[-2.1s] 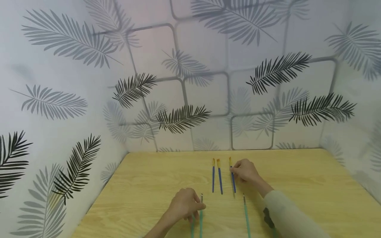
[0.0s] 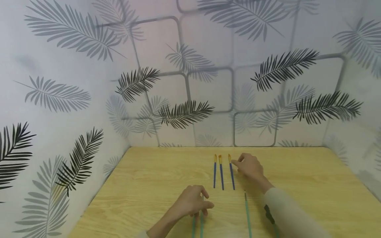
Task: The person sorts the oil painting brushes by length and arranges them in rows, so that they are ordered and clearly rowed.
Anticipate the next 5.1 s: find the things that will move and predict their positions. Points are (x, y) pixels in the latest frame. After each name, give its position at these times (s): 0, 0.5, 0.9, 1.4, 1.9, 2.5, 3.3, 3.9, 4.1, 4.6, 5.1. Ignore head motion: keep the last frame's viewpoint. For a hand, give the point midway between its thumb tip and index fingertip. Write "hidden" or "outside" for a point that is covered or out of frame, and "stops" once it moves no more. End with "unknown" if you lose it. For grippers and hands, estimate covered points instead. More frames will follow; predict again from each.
left hand: (210, 195) (214, 193) (218, 190) (223, 186) (227, 186) (232, 189) (237, 195) (242, 205) (243, 205) (243, 205) (245, 211)
right hand: (233, 159) (236, 161) (239, 157) (242, 160) (250, 168) (260, 176) (272, 185) (274, 198) (274, 199) (275, 202) (273, 209)

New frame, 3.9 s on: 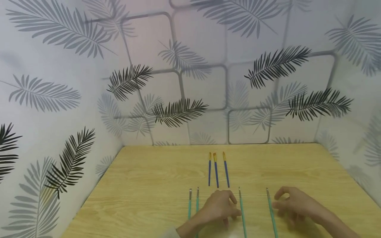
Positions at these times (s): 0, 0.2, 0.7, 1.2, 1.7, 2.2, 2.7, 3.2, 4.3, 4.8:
long teal paintbrush: (243, 213) (243, 213) (243, 213) (243, 214) (243, 213) (241, 213) (239, 212) (231, 210) (211, 213) (206, 213)
long teal paintbrush: (272, 213) (272, 213) (272, 213) (272, 214) (272, 213) (270, 213) (272, 212) (269, 212) (247, 213) (237, 212)
left hand: (236, 202) (237, 203) (237, 202) (239, 208) (240, 204) (236, 205) (235, 207) (227, 201) (207, 203) (204, 205)
right hand: (267, 195) (268, 196) (268, 199) (266, 205) (266, 209) (267, 210) (267, 208) (263, 206) (242, 203) (234, 203)

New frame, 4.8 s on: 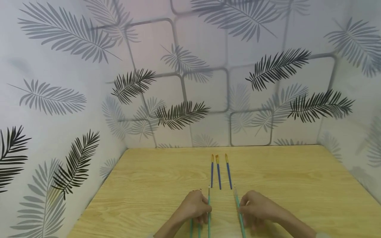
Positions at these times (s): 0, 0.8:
long teal paintbrush: (240, 213) (228, 215)
right hand: (236, 204) (226, 209)

